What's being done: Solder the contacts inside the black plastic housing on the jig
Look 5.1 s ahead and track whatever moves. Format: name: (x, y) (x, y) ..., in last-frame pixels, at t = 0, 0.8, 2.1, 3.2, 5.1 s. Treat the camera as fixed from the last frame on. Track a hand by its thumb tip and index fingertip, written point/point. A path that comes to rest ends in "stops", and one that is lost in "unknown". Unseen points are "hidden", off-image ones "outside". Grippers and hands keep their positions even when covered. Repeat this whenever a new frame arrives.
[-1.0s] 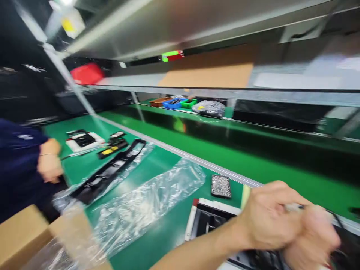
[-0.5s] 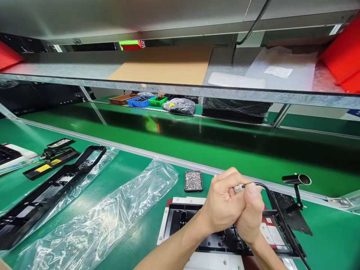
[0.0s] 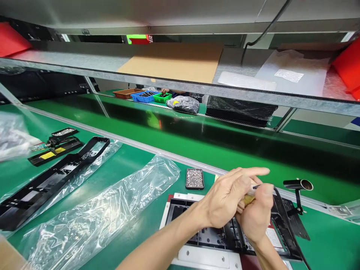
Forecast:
yellow-handled soldering iron: (247, 199) (236, 199) (234, 200) (235, 201) hidden
black plastic housing: (228, 234) (221, 225) (220, 225) (221, 224) (215, 218)
left hand: (248, 177)/(263, 173) (189, 219)/(194, 213) (190, 218)/(194, 212) (191, 218)/(195, 211) (194, 220)/(195, 209)

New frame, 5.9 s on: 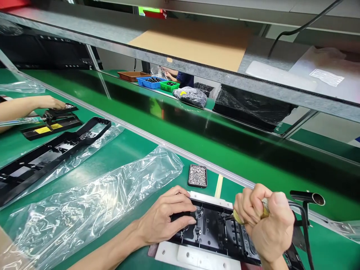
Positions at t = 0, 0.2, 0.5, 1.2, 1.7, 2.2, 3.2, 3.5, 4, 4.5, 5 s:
yellow-handled soldering iron: (251, 213) (251, 213) (252, 213) (269, 215) (261, 212) (254, 210) (252, 207) stops
right hand: (273, 187)/(263, 216) (271, 187)/(260, 216) (258, 193)/(260, 220) (288, 186)/(282, 216) (272, 183)/(272, 215) (268, 181)/(264, 211) (261, 180)/(262, 212) (262, 179)/(260, 210) (261, 179)/(261, 209) stops

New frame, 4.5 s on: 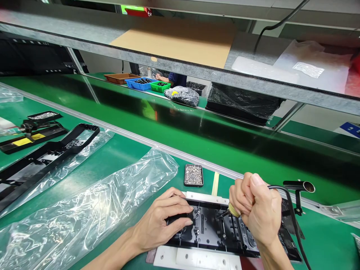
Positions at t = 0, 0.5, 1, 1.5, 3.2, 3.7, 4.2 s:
yellow-handled soldering iron: (245, 202) (244, 202) (249, 208) (248, 201) outside outside (340, 199)
black plastic housing: (223, 228) (223, 228) (224, 227) (223, 228) (228, 229) (232, 229) (237, 229)
right hand: (251, 173)/(254, 204) (250, 174)/(254, 204) (254, 191)/(263, 216) (250, 182)/(252, 201) outside outside (359, 193)/(343, 188)

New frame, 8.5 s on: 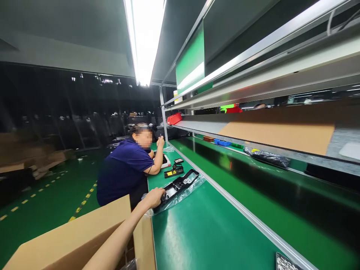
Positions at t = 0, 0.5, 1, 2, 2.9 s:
black plastic housing: (177, 187) (175, 191) (172, 188) (227, 237) outside
clear plastic bag: (183, 193) (183, 193) (183, 193) (206, 208) (207, 232)
left hand: (168, 197)/(166, 194) (154, 201)/(163, 196) (156, 195)/(158, 200) (191, 240)/(198, 242) outside

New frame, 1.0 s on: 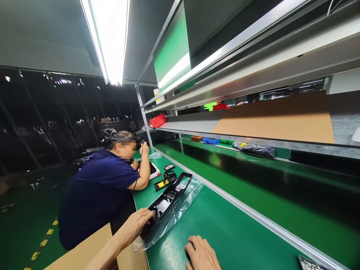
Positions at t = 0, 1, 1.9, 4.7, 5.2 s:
black plastic housing: (167, 203) (250, 259) hidden outside outside
clear plastic bag: (177, 208) (217, 226) (217, 258) stops
left hand: (149, 218)/(151, 224) outside outside outside outside

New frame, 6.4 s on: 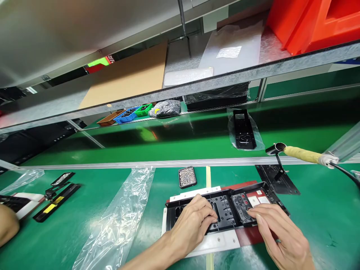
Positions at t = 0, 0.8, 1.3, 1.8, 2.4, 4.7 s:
yellow-handled soldering iron: (303, 154) (303, 154) (320, 146) (281, 169) (220, 204) hidden
clear plastic bag: (118, 221) (118, 221) (118, 221) (102, 247) (107, 233) (102, 232)
left hand: (215, 216)/(218, 222) (215, 232)/(216, 221) (188, 199)/(196, 195) (163, 188)/(154, 181) (166, 191)/(160, 182) (187, 179)/(190, 180)
right hand: (259, 219)/(250, 215) (279, 203)/(273, 192) (306, 144)/(314, 138) unknown

